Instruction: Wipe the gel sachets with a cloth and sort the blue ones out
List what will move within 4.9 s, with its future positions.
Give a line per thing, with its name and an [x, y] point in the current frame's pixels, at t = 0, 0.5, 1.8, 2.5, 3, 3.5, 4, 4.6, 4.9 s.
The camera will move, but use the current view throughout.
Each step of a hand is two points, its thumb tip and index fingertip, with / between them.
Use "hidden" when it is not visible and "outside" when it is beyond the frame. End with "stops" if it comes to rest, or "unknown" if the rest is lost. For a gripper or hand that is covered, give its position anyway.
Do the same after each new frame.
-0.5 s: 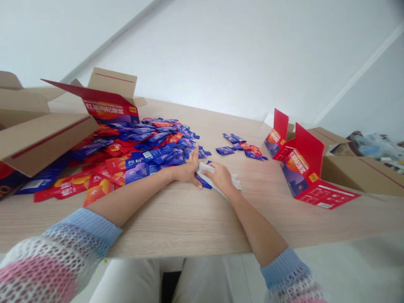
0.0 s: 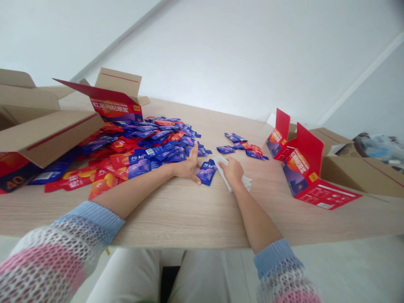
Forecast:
white folded cloth: [225, 173] [213, 183] [225, 174] [219, 177] [228, 170] [213, 179] [234, 176] [219, 181] [213, 186]
blue gel sachet: [206, 172] [204, 174] [205, 158] [204, 168] [210, 172] [202, 176] [212, 172] [204, 171] [208, 167]
left hand: [202, 186]/[197, 143] [202, 185]/[195, 142] [197, 167]/[199, 163] [199, 167]/[193, 172] [199, 169]/[194, 173] [198, 171]/[196, 174] [198, 166]/[197, 173] [196, 167]/[194, 175] [194, 169]/[195, 175]
right hand: [219, 162]/[224, 161] [206, 172]/[209, 170] [222, 159]/[225, 160] [215, 165]/[220, 163] [226, 156]/[230, 153] [208, 165]/[212, 161] [232, 163]/[236, 162] [211, 166]/[212, 166] [202, 175]/[201, 174]

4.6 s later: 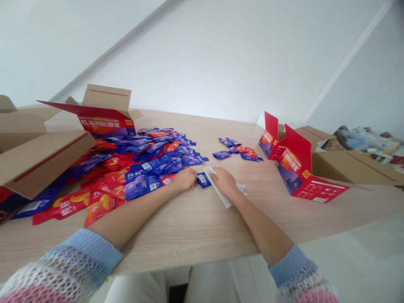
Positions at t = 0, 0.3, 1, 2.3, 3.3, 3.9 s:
white folded cloth: [219, 188] [214, 194] [234, 177] [212, 191] [216, 189] [221, 182]
blue gel sachet: [204, 179] [207, 175] [211, 178] [212, 178] [203, 183] [209, 182]
right hand: [210, 174]/[211, 173] [202, 184]/[201, 183] [227, 166]/[230, 164] [202, 175]/[202, 170] [209, 172]/[210, 169] [215, 169]/[217, 168]

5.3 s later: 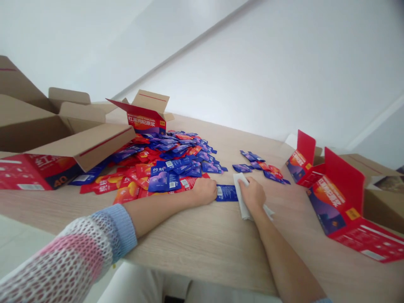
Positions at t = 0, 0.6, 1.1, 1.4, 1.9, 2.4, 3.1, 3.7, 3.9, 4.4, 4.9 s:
white folded cloth: [243, 197] [231, 208] [250, 199] [249, 199] [249, 201] [249, 203] [279, 175] [287, 179] [282, 178] [258, 196] [228, 206]
blue gel sachet: [227, 194] [221, 182] hidden hidden hidden hidden hidden hidden hidden hidden hidden
blue gel sachet: [242, 168] [242, 168] [242, 168] [242, 168] [242, 168] [242, 168] [242, 168] [242, 168] [248, 168] [238, 194] [215, 195]
left hand: [215, 187]/[212, 189] [209, 175]/[211, 181] unknown
right hand: [241, 181]/[244, 181] [217, 196]/[217, 191] [244, 184]/[248, 186] [245, 184]/[249, 185] [245, 184]/[249, 186] [243, 185]/[248, 186] [286, 167]/[290, 168] [304, 169]/[305, 175] [294, 168]/[295, 172] [263, 175]/[266, 177] [219, 186]/[222, 184]

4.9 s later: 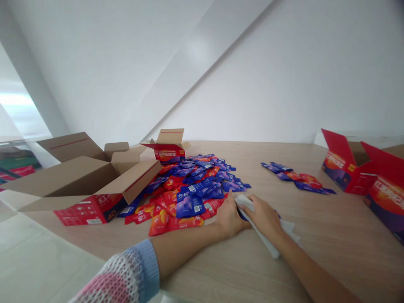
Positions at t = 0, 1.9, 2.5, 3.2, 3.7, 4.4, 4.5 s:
white folded cloth: [259, 227] [260, 214] [271, 213] [268, 216] [279, 204] [279, 213] [287, 208]
blue gel sachet: [244, 215] [249, 211] [257, 209] [262, 219] [262, 209] [259, 212] [259, 204]
left hand: [254, 229]/[239, 196] [253, 221]/[238, 196] [251, 216]/[251, 203] [248, 216]/[251, 217] [245, 216]/[251, 206] [246, 221]/[249, 218] [243, 219]/[246, 213]
right hand: [243, 204]/[247, 202] [246, 198]/[254, 199] [265, 198]/[271, 197] [256, 198]/[262, 197] [274, 188]/[282, 186] [273, 195]/[280, 191] [280, 195]/[289, 190]

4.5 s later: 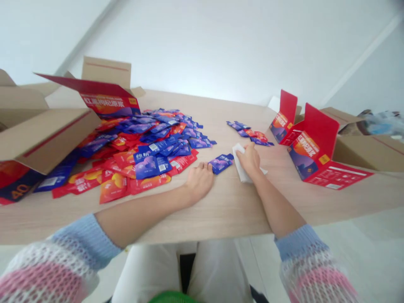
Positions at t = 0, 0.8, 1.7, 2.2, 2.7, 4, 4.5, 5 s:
white folded cloth: [242, 164] [223, 173] [226, 181] [228, 169] [223, 171] [221, 181] [238, 171] [220, 182]
blue gel sachet: [221, 163] [213, 168] [211, 167] [210, 167] [209, 169] [209, 180] [215, 171] [208, 177]
left hand: [208, 178]/[210, 172] [208, 180]/[208, 180] unknown
right hand: [238, 155]/[246, 150] [215, 158]/[216, 156] [212, 173]/[216, 171] [220, 158]/[221, 155] [217, 159]/[219, 152] [207, 172]/[205, 169] [231, 156]/[231, 151] [208, 169]/[213, 161]

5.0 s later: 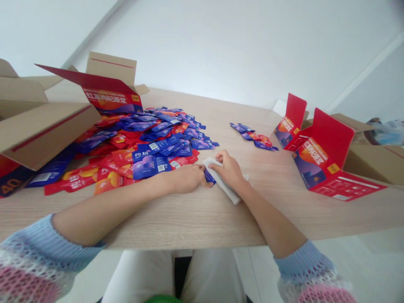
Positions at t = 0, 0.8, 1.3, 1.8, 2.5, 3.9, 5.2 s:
white folded cloth: [222, 181] [216, 178] [235, 166] [223, 172] [238, 162] [212, 178] [226, 167]
blue gel sachet: [209, 175] [210, 175] [213, 166] [212, 162] [211, 156] [198, 173] [205, 163]
left hand: [207, 181]/[211, 185] [198, 182]/[211, 186] [203, 184]/[214, 181] unknown
right hand: [210, 166]/[215, 158] [204, 170]/[206, 163] [232, 156]/[232, 152] [218, 162]/[216, 158] [239, 150]/[241, 146] [205, 166]/[198, 162] [221, 156]/[216, 153]

